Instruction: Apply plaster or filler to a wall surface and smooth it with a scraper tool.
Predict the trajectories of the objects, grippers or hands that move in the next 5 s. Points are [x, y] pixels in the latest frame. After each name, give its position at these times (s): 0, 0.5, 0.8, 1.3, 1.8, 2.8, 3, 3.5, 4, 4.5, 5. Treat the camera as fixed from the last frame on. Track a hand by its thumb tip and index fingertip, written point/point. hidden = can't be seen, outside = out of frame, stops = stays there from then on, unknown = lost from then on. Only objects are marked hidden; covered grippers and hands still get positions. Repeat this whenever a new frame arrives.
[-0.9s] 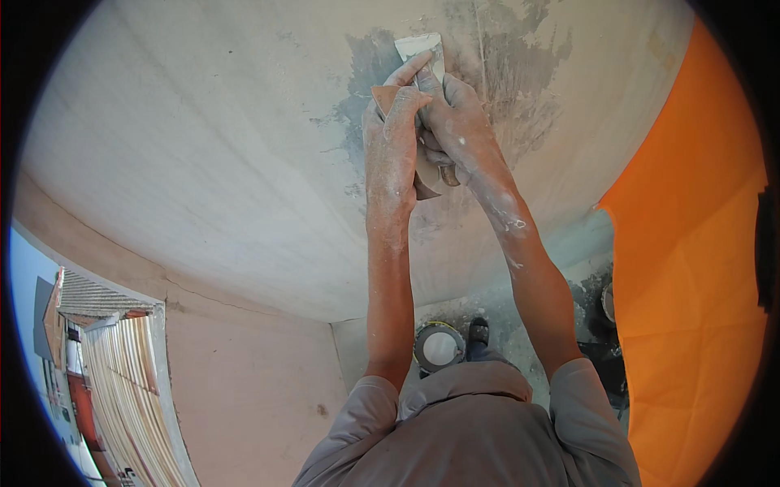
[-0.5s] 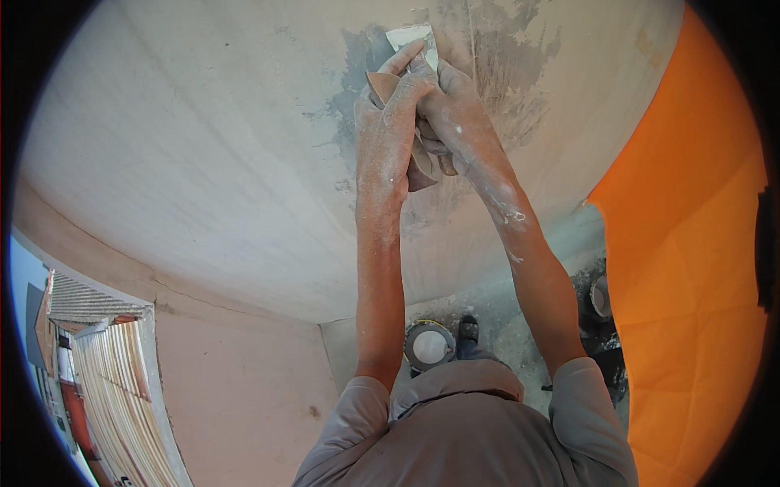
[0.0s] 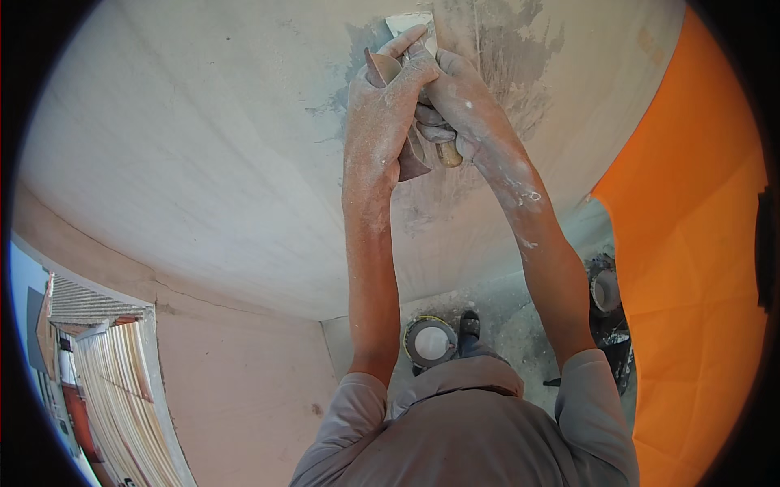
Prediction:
metal scraper with wooden handle: [424, 69] [405, 55] [412, 67] [404, 70] [396, 66] [425, 69] [426, 55] [417, 18] [450, 56] [427, 30] [501, 62]
brown sandpaper sheet: [400, 118] [385, 106] [392, 115] [381, 114] [369, 98] [400, 109] [388, 88] [375, 47] [424, 99] [396, 53] [456, 93]
left hand: [435, 63]/[420, 39] [435, 42]/[414, 16] [429, 58]/[412, 32] [416, 57]/[412, 35] [417, 43]/[410, 29] [426, 56]/[423, 40] [437, 30]/[434, 21] outside/[438, 3] [462, 41]/[457, 24] [454, 2]/[453, 4] [520, 54]/[509, 39]
right hand: [411, 58]/[399, 71] [406, 45]/[389, 49] [402, 61]/[387, 64] [392, 61]/[377, 62] [383, 50]/[367, 51] [415, 55]/[404, 63] [419, 36]/[410, 45] outside/[398, 7] [449, 32]/[441, 51] outside/[409, 2] [502, 39]/[480, 63]

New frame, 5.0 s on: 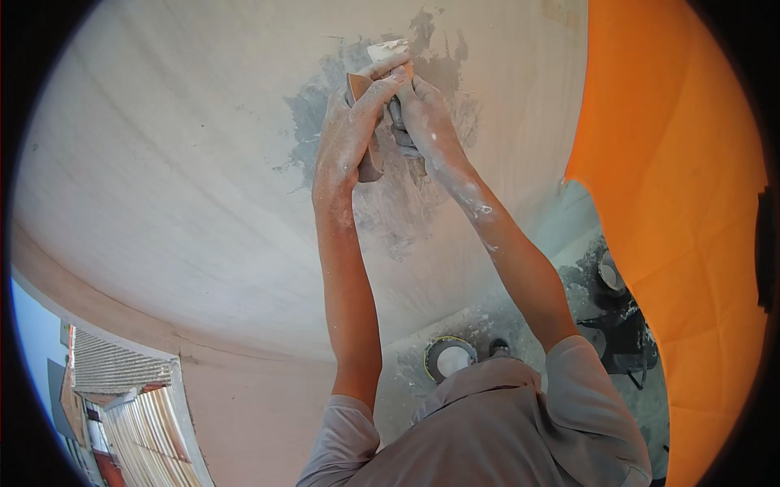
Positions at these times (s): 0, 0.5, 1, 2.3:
metal scraper with wooden handle: [399, 91] [499, 199] [481, 193] [482, 189]
brown sandpaper sheet: [366, 131] [428, 262] [487, 248] [479, 213]
left hand: [400, 82]/[401, 69] [447, 243]/[446, 225] [480, 213]/[479, 213] [492, 208]/[473, 180]
right hand: [397, 71]/[386, 97] [499, 185]/[493, 206] [481, 183]/[477, 201] [478, 181]/[471, 194]

